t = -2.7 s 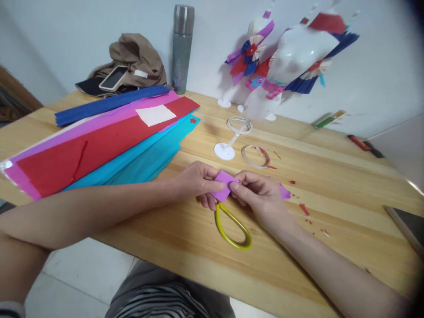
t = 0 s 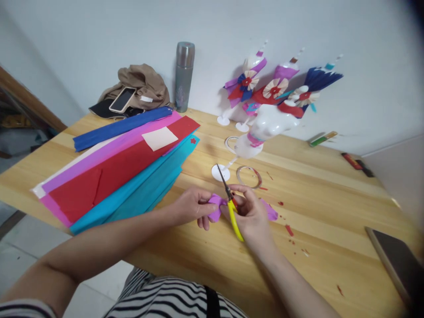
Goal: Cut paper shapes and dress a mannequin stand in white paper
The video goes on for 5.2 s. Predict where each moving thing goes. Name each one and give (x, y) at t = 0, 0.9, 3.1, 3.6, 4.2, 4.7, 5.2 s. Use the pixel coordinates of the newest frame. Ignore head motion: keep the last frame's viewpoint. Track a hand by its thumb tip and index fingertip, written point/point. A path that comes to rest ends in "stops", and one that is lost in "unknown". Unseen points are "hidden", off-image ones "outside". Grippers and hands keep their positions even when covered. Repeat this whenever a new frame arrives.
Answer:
yellow-handled scissors: (232, 204) (232, 206) (231, 225) (232, 224) (231, 223) (232, 222) (232, 219)
small folded purple paper square: (215, 208) (216, 207) (212, 189) stops
left hand: (225, 212)/(213, 216) (228, 210)/(215, 212) (213, 194)/(209, 201) stops
right hand: (215, 206)/(227, 192) (213, 209)/(224, 189) (217, 227)/(214, 218) (216, 228)/(214, 222) (213, 229)/(209, 216) (216, 225)/(212, 217) (221, 221)/(215, 217)

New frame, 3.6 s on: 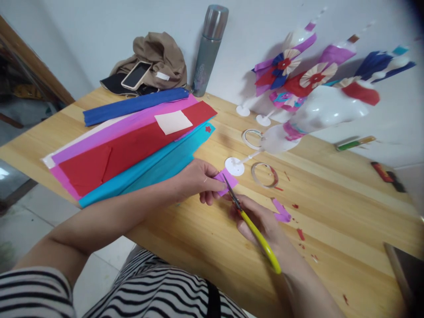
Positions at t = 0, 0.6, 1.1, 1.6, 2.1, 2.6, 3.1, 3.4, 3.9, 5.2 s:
yellow-handled scissors: (246, 219) (246, 217) (247, 217) (248, 214) (249, 212) (250, 212) stops
left hand: (225, 189)/(224, 194) (224, 189)/(223, 194) (225, 188)/(222, 193) (225, 187)/(222, 192) (228, 185)/(225, 191) (228, 184)/(226, 191) (226, 179)/(224, 186) (227, 178)/(223, 187) stops
right hand: (226, 220)/(225, 214) (224, 221)/(220, 207) (228, 217)/(223, 208) (236, 214)/(226, 209) (240, 212)/(222, 201) unknown

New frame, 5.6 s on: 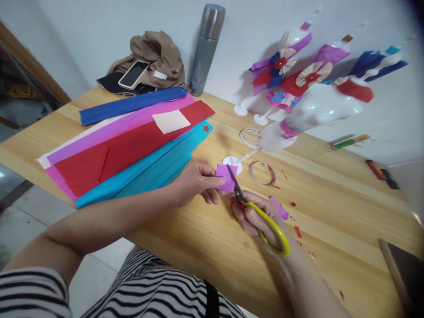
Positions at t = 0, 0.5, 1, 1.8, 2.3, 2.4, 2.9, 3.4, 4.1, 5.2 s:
right hand: (242, 208)/(225, 203) (242, 208)/(224, 202) (242, 208)/(225, 203) (242, 208)/(231, 211) (242, 208)/(234, 215) (243, 209)/(235, 217) (239, 212)/(224, 205) (242, 213)/(222, 205) unknown

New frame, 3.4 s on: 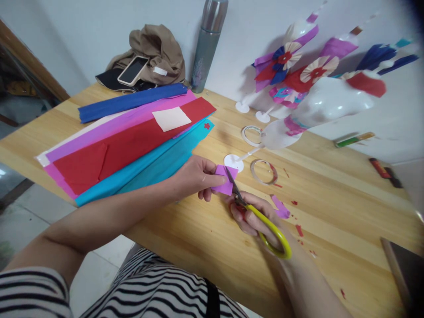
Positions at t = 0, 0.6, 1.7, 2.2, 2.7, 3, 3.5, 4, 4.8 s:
left hand: (224, 180)/(221, 189) (224, 181)/(220, 189) (226, 179)/(222, 187) (227, 180)/(224, 189) (226, 181)/(224, 189) (230, 182)/(225, 190) (232, 184)/(227, 191) (231, 183)/(225, 192) (233, 188)/(225, 193)

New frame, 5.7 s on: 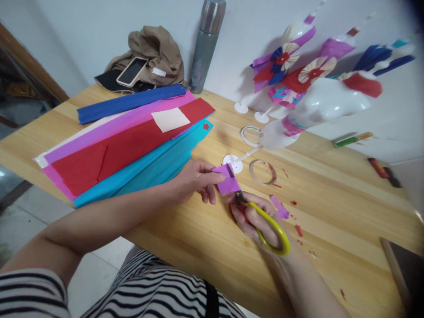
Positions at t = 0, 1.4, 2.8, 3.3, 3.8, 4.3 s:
left hand: (229, 177)/(226, 188) (232, 185)/(225, 193) (235, 183)/(226, 193) (231, 182)/(227, 191) (228, 181)/(226, 191) (228, 179)/(225, 188)

